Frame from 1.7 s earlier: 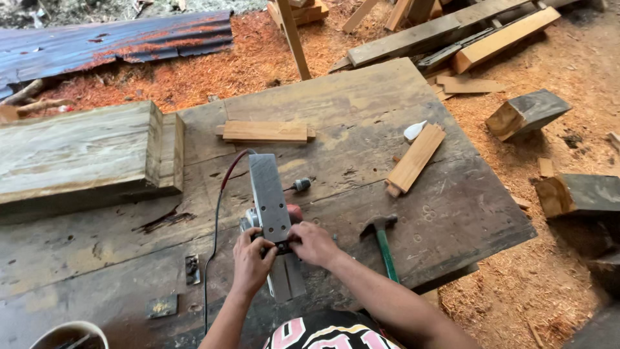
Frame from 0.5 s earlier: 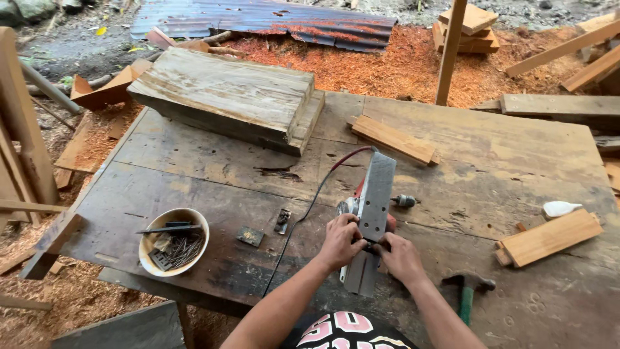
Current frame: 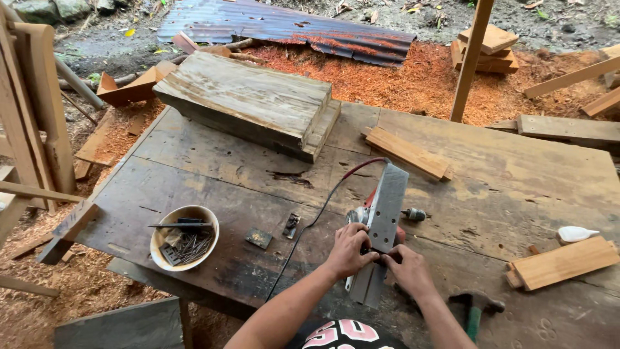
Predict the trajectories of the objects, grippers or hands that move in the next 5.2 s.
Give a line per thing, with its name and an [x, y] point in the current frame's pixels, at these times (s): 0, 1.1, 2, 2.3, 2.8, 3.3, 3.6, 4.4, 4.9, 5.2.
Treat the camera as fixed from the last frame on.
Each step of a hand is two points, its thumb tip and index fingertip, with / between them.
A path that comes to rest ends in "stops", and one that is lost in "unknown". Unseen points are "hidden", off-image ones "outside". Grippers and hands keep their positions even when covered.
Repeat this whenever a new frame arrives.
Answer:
left hand: [374, 258]/[366, 248] [374, 256]/[370, 245] [375, 255]/[372, 249] [375, 256]/[374, 250] [378, 247]/[371, 242] [357, 261]/[354, 273] [360, 268]/[354, 279] stops

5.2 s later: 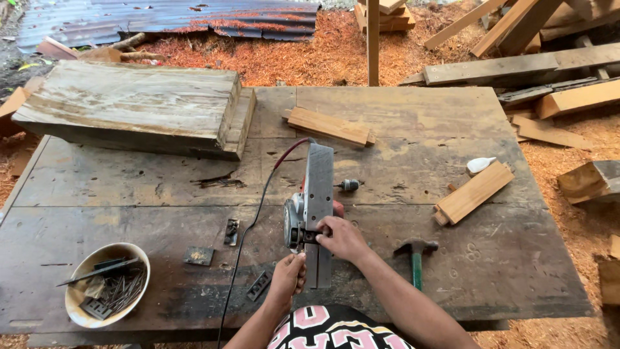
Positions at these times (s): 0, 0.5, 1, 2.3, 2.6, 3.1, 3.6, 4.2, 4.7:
slotted metal planer blade: hidden hidden hidden hidden [391, 268] [406, 287] [392, 267] [329, 274] [284, 296]
dark clamp plate with bolts: [310, 237] [312, 236] [310, 234] [375, 248] [382, 264] [371, 221] stops
left hand: [302, 255]/[301, 268] [304, 255]/[303, 267] [299, 253]/[302, 256] [365, 262]/[357, 246] [389, 275]/[377, 270] [374, 225]/[362, 217] [391, 228]/[392, 219] [336, 302]/[323, 270] [274, 305]/[280, 285]
right hand: [320, 239]/[320, 231] [322, 240]/[324, 230] [319, 234]/[318, 226] [383, 243]/[380, 244] [396, 262]/[392, 261] [420, 273]/[414, 277] [401, 267]/[394, 261] [330, 282]/[323, 263] [282, 285]/[287, 283]

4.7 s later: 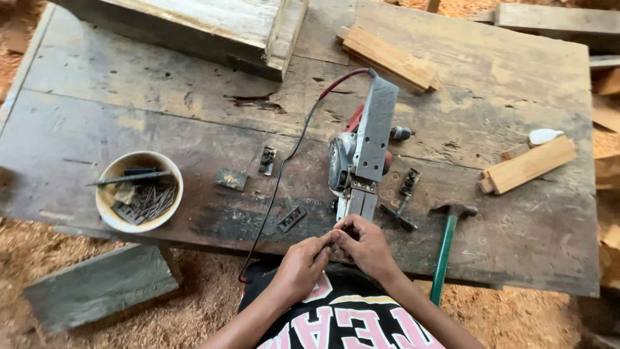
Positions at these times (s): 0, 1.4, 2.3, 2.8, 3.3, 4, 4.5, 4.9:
slotted metal planer blade: [336, 244] [294, 220] [303, 229] [287, 221] [287, 222] [295, 227] [293, 231] [335, 201]
left hand: [328, 251]/[333, 233] [286, 223]/[290, 209] [292, 229]/[292, 215] [282, 226]/[282, 198] [288, 227]/[284, 215] [285, 234]/[274, 224] [284, 238]/[270, 227] [289, 198]/[287, 174]
right hand: [335, 233]/[337, 231] [303, 229]/[302, 213] [305, 235]/[304, 219] [291, 228]/[292, 212] [297, 216]/[298, 220] [288, 233]/[297, 219] [286, 241]/[293, 220] [339, 204]/[339, 202]

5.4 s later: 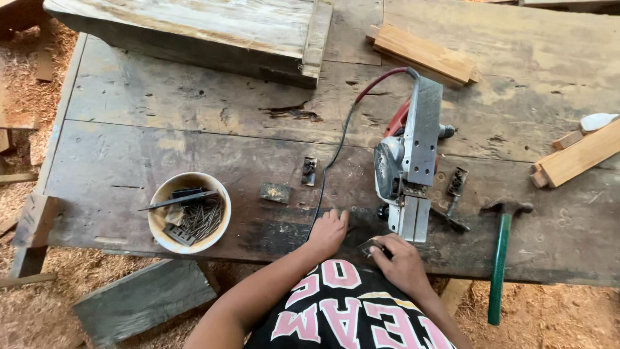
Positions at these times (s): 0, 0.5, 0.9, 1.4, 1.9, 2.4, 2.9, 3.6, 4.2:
slotted metal planer blade: [330, 224] [324, 221] [320, 220] [347, 224] [364, 232] [359, 224] [358, 216] [406, 236] [485, 246]
slotted metal planer blade: [371, 248] [355, 235] [367, 228] hidden hidden hidden hidden hidden hidden
rectangular gray metal blade gauge: [275, 193] [275, 193] [275, 193] [275, 193] [275, 193] [303, 205] [340, 221] [377, 234] [437, 243]
left hand: [335, 229]/[338, 217] [338, 234]/[342, 224] [322, 232]/[316, 223] [316, 219]/[297, 195] [297, 211]/[283, 178] [286, 215]/[292, 182] [353, 242]/[344, 191] [389, 268]/[380, 207] [438, 227]/[418, 192]
right hand: [372, 248]/[374, 238] [369, 256]/[364, 244] [366, 256]/[363, 240] [349, 232]/[351, 222] [366, 243]/[368, 233] [364, 235]/[364, 226] [363, 225]/[364, 218] [401, 268]/[399, 207] [468, 277]/[470, 219]

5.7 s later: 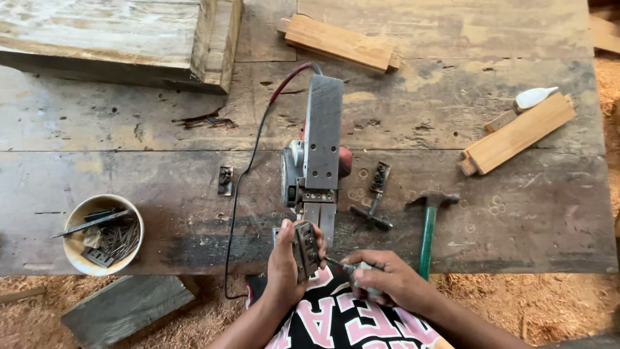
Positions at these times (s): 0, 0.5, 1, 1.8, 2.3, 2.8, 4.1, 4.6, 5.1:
slotted metal planer blade: [309, 248] [304, 267] [302, 273] [301, 288] [308, 270] [299, 267] [294, 277] stops
rectangular gray metal blade gauge: [299, 252] [296, 263] [297, 269] [296, 284] [305, 263] [294, 269] [289, 278] [291, 274] [292, 273]
gray-handled screwdriver: [360, 274] [357, 296] [353, 301] [339, 299] [344, 288] [333, 266] [350, 284] [345, 282] [344, 298]
left hand: [285, 221]/[313, 234] [284, 260]/[311, 253] [294, 283]/[313, 262] [300, 298]/[314, 278] [308, 264]/[318, 264] [286, 236]/[302, 247] [280, 259]/[302, 254] [288, 263]/[306, 258] [284, 282]/[310, 271]
right hand: [356, 273]/[342, 266] [351, 275]/[328, 285] [342, 282]/[327, 288] [334, 306]/[327, 313] [337, 305]/[337, 289] [321, 279]/[326, 250] [346, 263]/[330, 273] [342, 265]/[329, 271] [327, 288]/[322, 296]

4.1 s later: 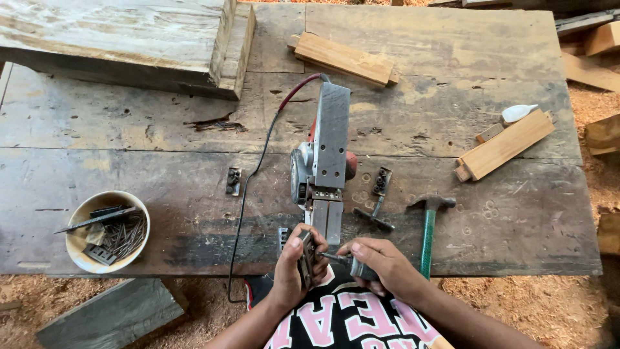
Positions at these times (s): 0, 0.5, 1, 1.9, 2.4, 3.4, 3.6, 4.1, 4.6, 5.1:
slotted metal planer blade: [308, 258] [309, 259] [311, 259] [307, 263] [306, 264] [307, 267] [307, 268] [308, 267] [314, 281] [315, 277]
rectangular gray metal blade gauge: [303, 259] [305, 256] [307, 254] [303, 258] [303, 258] [302, 269] [303, 270] [303, 268] [309, 285] [313, 269]
gray-handled screwdriver: [360, 267] [356, 265] [355, 279] [340, 275] [340, 272] [346, 270] [345, 270] [350, 268] [358, 279] [358, 292]
left hand: [297, 239]/[314, 238] [304, 243]/[318, 242] [301, 258]/[322, 255] [307, 264]/[316, 262] [307, 262]/[314, 264] [303, 243]/[317, 257] [303, 244]/[317, 257] [304, 242]/[319, 256] [324, 251]/[328, 262] [320, 270]/[324, 277]
right hand: [357, 246]/[341, 258] [354, 248]/[339, 256] [340, 268]/[334, 278] [332, 279]/[328, 289] [332, 278]/[323, 281] [338, 277]/[342, 272] [337, 275]/[341, 271] [336, 283]/[339, 267] [344, 295]/[347, 281] [345, 304]/[335, 290]

